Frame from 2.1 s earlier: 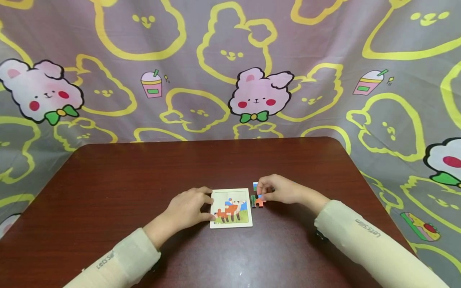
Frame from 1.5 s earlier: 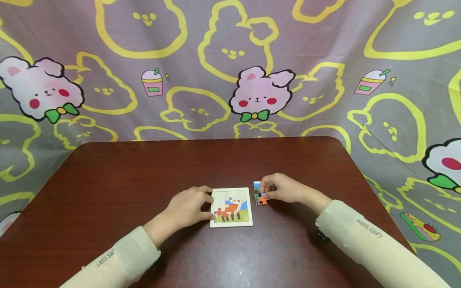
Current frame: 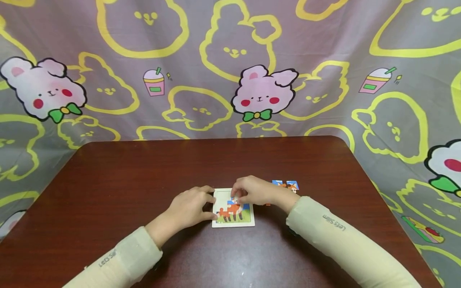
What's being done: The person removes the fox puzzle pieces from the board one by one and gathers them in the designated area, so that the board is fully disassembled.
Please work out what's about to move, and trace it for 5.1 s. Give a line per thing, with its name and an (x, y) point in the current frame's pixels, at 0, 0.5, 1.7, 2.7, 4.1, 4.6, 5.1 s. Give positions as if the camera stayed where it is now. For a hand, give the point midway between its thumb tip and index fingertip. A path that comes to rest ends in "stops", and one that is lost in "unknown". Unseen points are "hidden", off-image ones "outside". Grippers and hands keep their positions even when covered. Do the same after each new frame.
orange and blue fox body puzzle piece: (233, 206) (233, 205) (234, 203) (244, 202) (278, 199) (281, 200) (281, 202)
right hand: (234, 202) (234, 203) (233, 200) (244, 197) (277, 192) (281, 194) (283, 189)

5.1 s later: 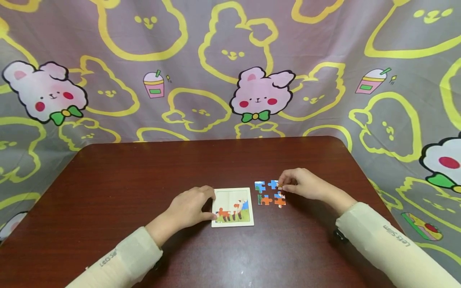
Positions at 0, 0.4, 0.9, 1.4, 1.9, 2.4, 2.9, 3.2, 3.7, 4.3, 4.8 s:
white and blue fox chest puzzle piece: (243, 205) (243, 205) (243, 205) (243, 205) (242, 205) (242, 205) (244, 204) (248, 203) (257, 199) (274, 195) (285, 196)
right hand: (281, 188) (261, 191) (243, 201) (240, 207) (240, 206) (240, 203) (243, 202) (247, 200) (256, 196) (273, 192) (285, 193)

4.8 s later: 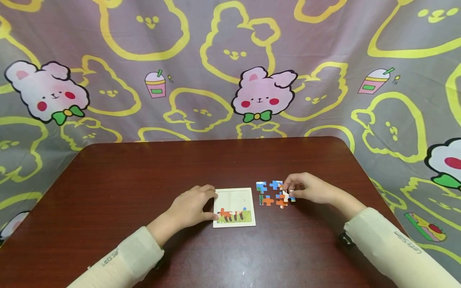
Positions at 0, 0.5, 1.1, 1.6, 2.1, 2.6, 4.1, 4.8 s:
right hand: (287, 193) (294, 196) (299, 194) (285, 187) (254, 191) (235, 205) (224, 213) (224, 211)

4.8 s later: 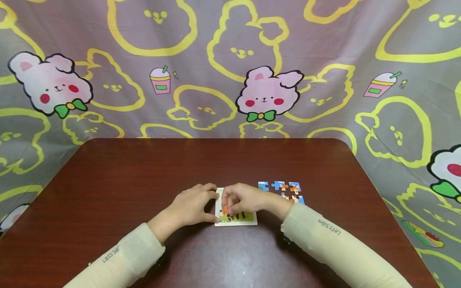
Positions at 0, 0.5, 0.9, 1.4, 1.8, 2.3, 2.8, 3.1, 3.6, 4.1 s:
orange and green fox hind leg puzzle piece: (225, 215) (228, 215) (234, 214) (245, 213) (254, 213) (263, 213) (269, 216) stops
right hand: (226, 210) (230, 209) (236, 208) (246, 207) (256, 207) (266, 208) (271, 211) (273, 211) (274, 210) (256, 207)

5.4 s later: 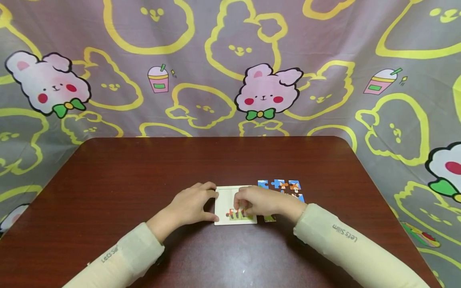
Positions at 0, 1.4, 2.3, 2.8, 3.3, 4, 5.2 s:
green puzzle piece with dark fox legs: (235, 214) (235, 215) (246, 215) (256, 214) (267, 213) (283, 213) (288, 215)
right hand: (242, 213) (238, 213) (250, 211) (260, 210) (270, 209) (287, 209) (291, 207)

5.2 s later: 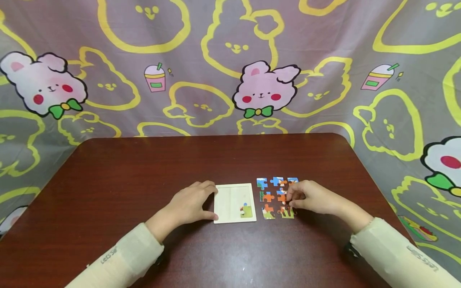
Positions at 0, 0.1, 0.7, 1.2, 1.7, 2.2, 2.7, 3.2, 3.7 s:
right hand: (289, 205) (286, 204) (256, 205) (248, 208) (248, 208) (248, 208) (246, 207) (246, 207) (251, 206)

